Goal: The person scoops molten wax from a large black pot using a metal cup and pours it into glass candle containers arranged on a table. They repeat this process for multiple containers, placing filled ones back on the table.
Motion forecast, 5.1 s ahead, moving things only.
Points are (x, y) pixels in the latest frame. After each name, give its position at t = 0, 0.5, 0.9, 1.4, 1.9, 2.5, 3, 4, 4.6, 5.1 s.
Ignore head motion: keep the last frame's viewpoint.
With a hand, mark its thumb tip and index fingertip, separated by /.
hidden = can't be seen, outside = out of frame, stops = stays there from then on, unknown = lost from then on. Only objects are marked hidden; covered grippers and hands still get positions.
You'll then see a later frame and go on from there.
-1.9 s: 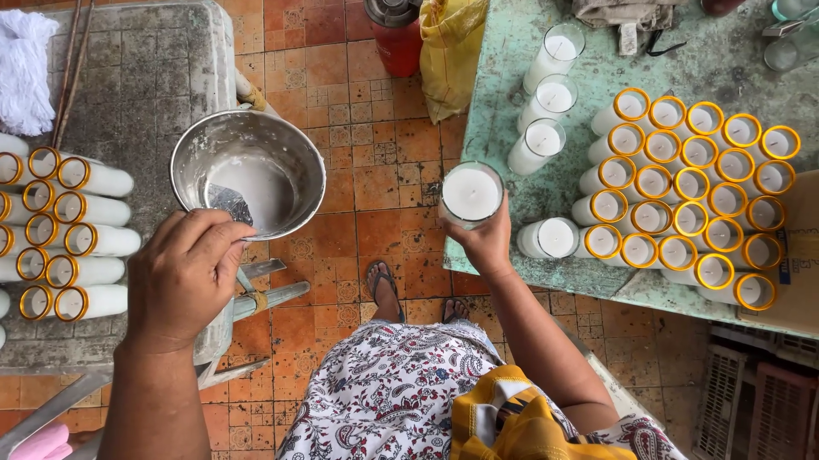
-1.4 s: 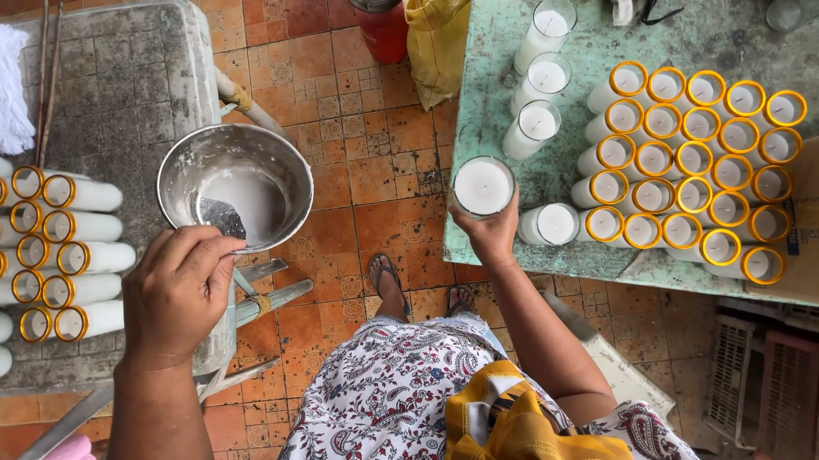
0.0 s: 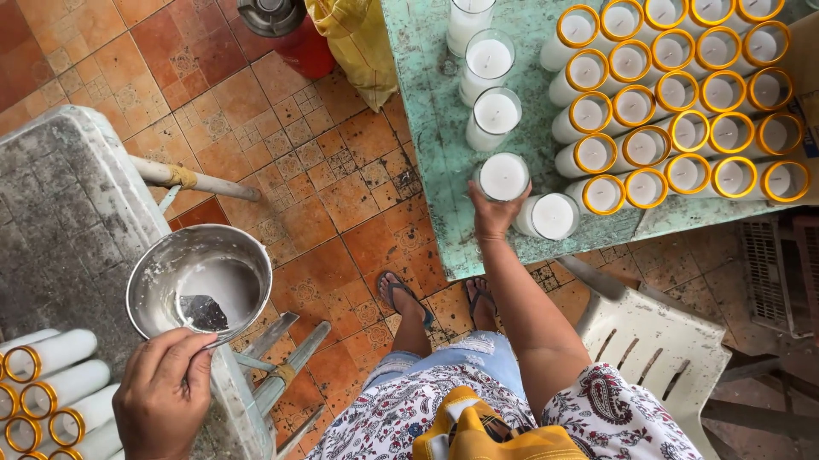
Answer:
metal cup: (200, 286) (204, 278) (207, 283) (216, 325) outside outside outside outside outside outside
left hand: (201, 341)/(211, 333) (208, 333)/(214, 325) (212, 337)/(218, 330) (228, 381)/(239, 375) outside outside outside outside outside outside
right hand: (471, 182)/(529, 172) (476, 173)/(535, 169) (477, 172)/(537, 170) (445, 283)/(464, 264) (513, 290)/(517, 280) (398, 436)/(403, 425) outside outside outside outside

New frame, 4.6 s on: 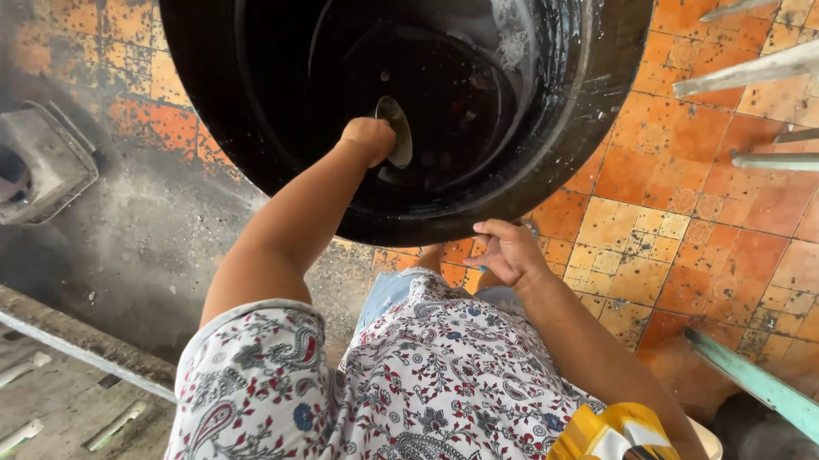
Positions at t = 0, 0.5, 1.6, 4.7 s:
metal cup: (393, 132) (388, 148) (408, 164) hidden
left hand: (374, 146)/(376, 152) (384, 159)/(379, 165) (402, 177)/(397, 180) unknown
right hand: (476, 234)/(484, 216) (470, 239)/(476, 222) (458, 239)/(472, 217) (691, 372)/(674, 367)

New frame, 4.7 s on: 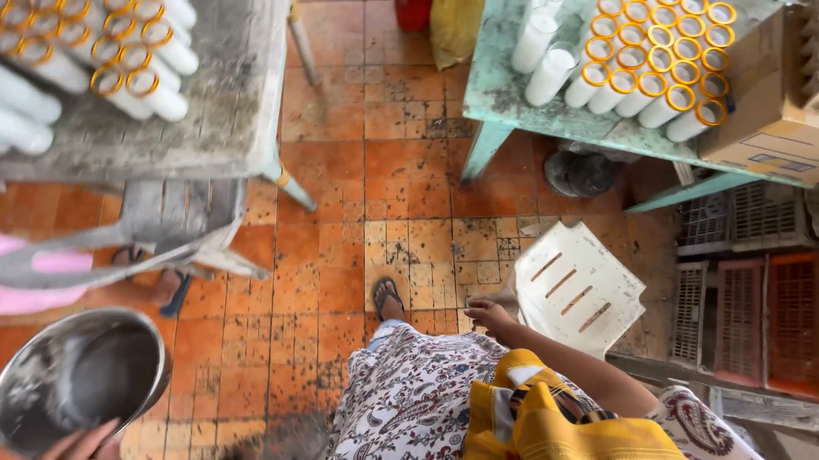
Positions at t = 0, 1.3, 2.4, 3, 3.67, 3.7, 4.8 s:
white candle in clear glass: (543, 8) (543, 8) (555, 10) outside outside outside outside
right hand: (463, 312)/(470, 304) (562, 33)/(569, 15) (541, 30)/(564, 9) outside outside outside outside

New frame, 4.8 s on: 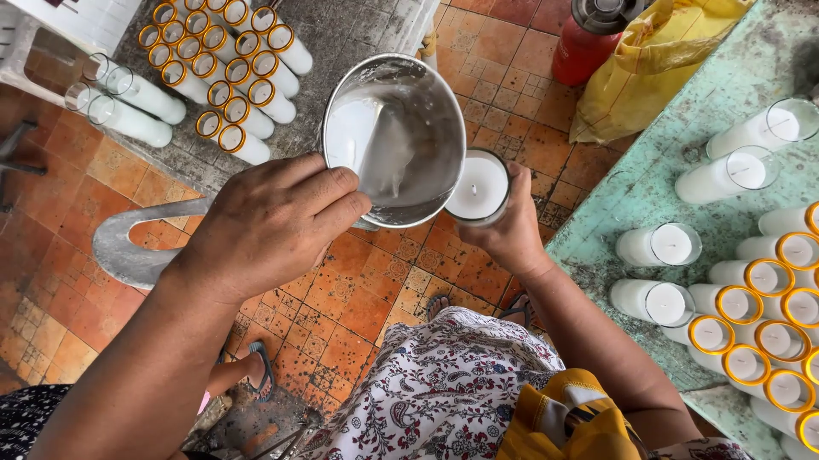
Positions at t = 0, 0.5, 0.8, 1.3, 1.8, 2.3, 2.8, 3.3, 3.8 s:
left hand: (329, 196)/(348, 209) (337, 192)/(346, 208) (333, 193)/(344, 208) (332, 193)/(338, 208) (329, 197)/(334, 212) stops

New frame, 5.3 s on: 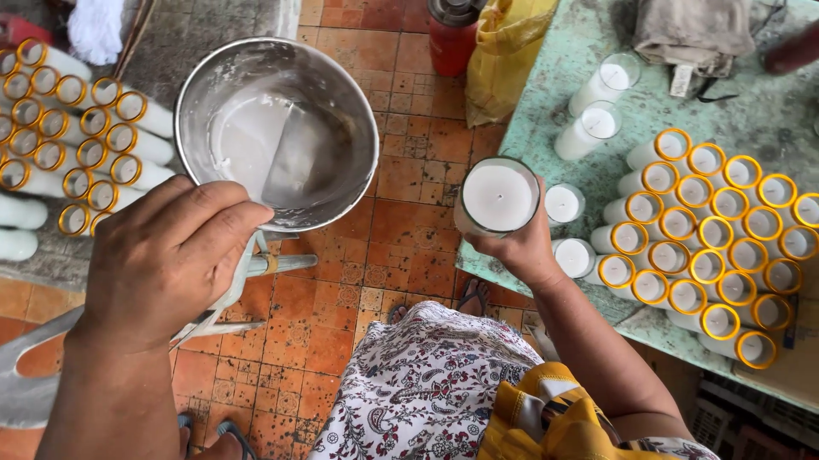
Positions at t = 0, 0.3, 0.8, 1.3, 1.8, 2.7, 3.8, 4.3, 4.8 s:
metal cup: (276, 135) (314, 109) (343, 83) (355, 83) (351, 91) (344, 98) (354, 90) (341, 109) (337, 117)
white candle in clear glass: (496, 199) (558, 189) (644, 178) (646, 169) (615, 174) (594, 183) (600, 177) stops
white candle in clear glass: (587, 132) (587, 132) (587, 132) (587, 132) (587, 132) (587, 132) (587, 132) (587, 132) (554, 139)
left hand: (238, 201)/(266, 212) (282, 172)/(302, 183) (322, 143)/(335, 150) (335, 140)/(349, 145) (338, 147)/(346, 151) (335, 155)/(341, 160) (341, 146)/(350, 153) (327, 165)/(340, 170) (321, 173)/(337, 180)
right hand: (472, 236)/(514, 173) (525, 220)/(576, 167) (603, 193)/(666, 164) (610, 179)/(665, 157) (586, 181)/(635, 165) (568, 192)/(613, 175) (609, 175)/(666, 144) (566, 138)/(624, 110) (541, 149)/(578, 117)

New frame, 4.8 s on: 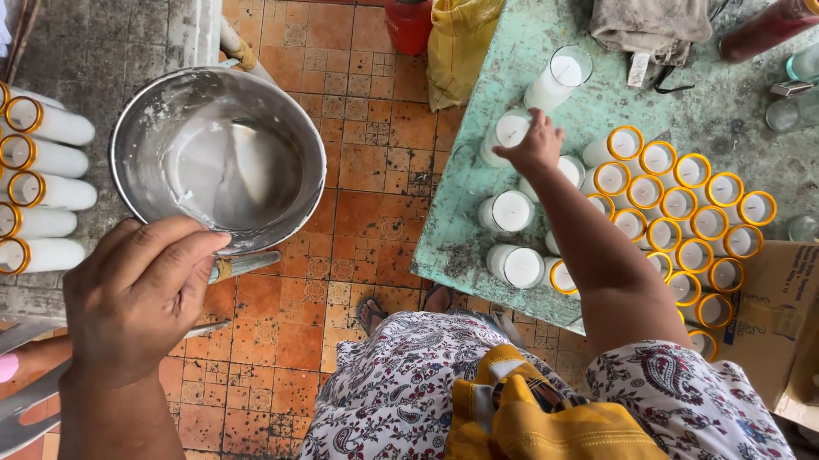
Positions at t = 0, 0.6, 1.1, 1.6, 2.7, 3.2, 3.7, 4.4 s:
metal cup: (218, 160) (200, 175) (192, 202) (207, 220) (203, 238) (185, 249) (191, 256) (195, 263)
white candle in clear glass: (507, 137) (482, 141) (444, 246) (454, 248) (363, 246) (336, 239) (330, 242) (328, 249)
left hand: (204, 227)/(223, 234) (183, 243)/(202, 248) (165, 263)/(182, 275) (159, 277)/(184, 291) (166, 299)/(177, 303) (151, 306)/(148, 333) (148, 315)/(152, 341) (153, 320)/(153, 349)
right hand: (494, 147)/(531, 112) (474, 157)/(513, 109) (430, 260)/(465, 220) (436, 256)/(477, 228) (349, 271)/(384, 211) (327, 267)/(359, 200) (322, 272)/(350, 204) (318, 279)/(347, 210)

